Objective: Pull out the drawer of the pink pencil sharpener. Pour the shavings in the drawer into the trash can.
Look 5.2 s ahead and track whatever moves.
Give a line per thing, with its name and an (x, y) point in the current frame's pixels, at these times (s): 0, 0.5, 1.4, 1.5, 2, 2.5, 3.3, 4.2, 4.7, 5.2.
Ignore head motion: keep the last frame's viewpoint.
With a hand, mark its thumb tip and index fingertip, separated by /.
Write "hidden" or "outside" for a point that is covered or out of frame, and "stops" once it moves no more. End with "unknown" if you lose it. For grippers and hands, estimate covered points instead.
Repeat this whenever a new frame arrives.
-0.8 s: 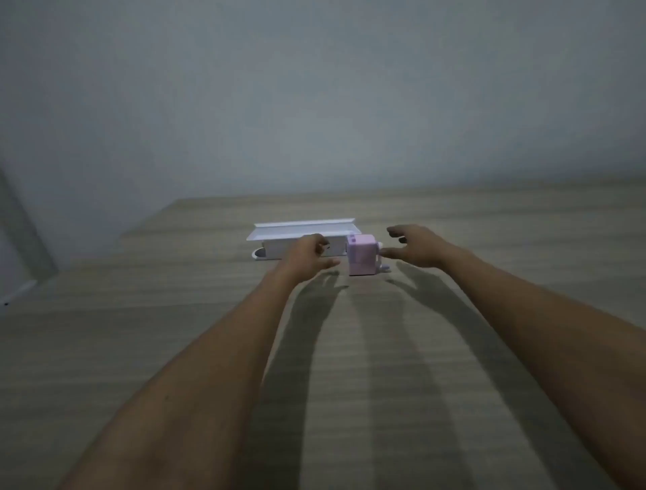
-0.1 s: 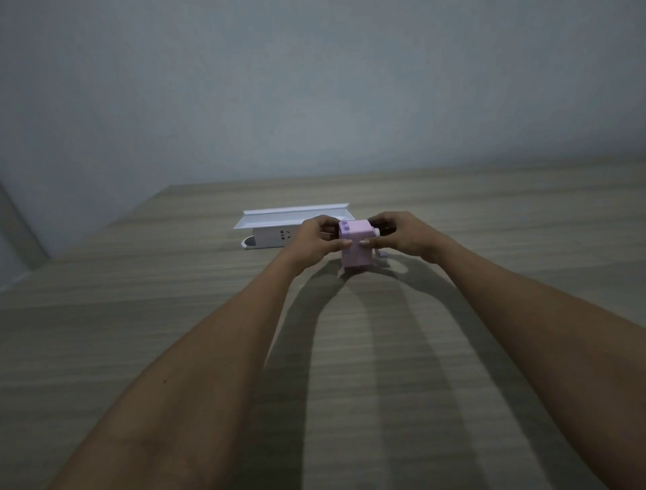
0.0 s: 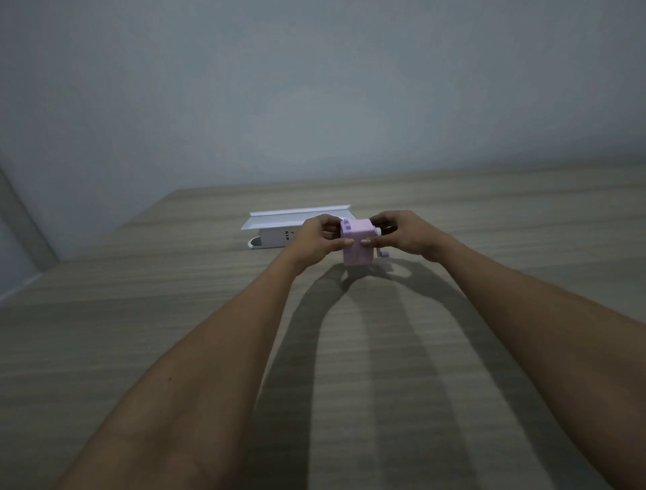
pink pencil sharpener body: (358, 241) (348, 295) (351, 349) (351, 349) (353, 352) (358, 381) stops
translucent pink shavings drawer: (350, 258) (336, 317) (340, 369) (340, 369) (293, 359) (305, 293) outside outside outside outside
left hand: (347, 247)/(342, 228) (332, 299)/(330, 269) (340, 382)/(337, 331) (338, 382)/(336, 335) (281, 384)/(274, 335) (293, 323)/(281, 272) outside outside outside outside
right hand: (368, 246)/(368, 226) (364, 299)/(359, 270) (367, 360)/(362, 318) (367, 359)/(362, 317) (368, 362)/(361, 319) (369, 317)/(366, 265) outside outside outside outside

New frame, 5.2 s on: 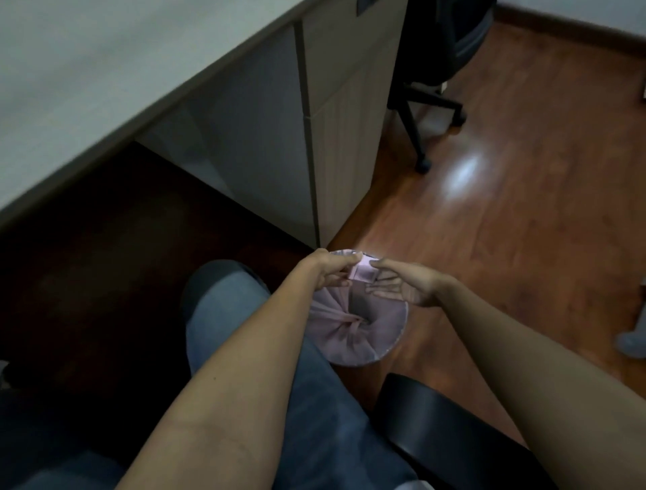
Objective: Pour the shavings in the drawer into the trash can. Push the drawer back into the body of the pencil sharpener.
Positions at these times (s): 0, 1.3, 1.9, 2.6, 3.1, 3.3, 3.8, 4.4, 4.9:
translucent pink shavings drawer: (364, 269) (366, 232) outside hidden hidden hidden outside outside outside
left hand: (365, 257)/(353, 265) (357, 248)/(351, 229) (362, 38)/outside unknown
right hand: (370, 265)/(368, 274) (376, 252)/(371, 232) (413, 34)/outside unknown

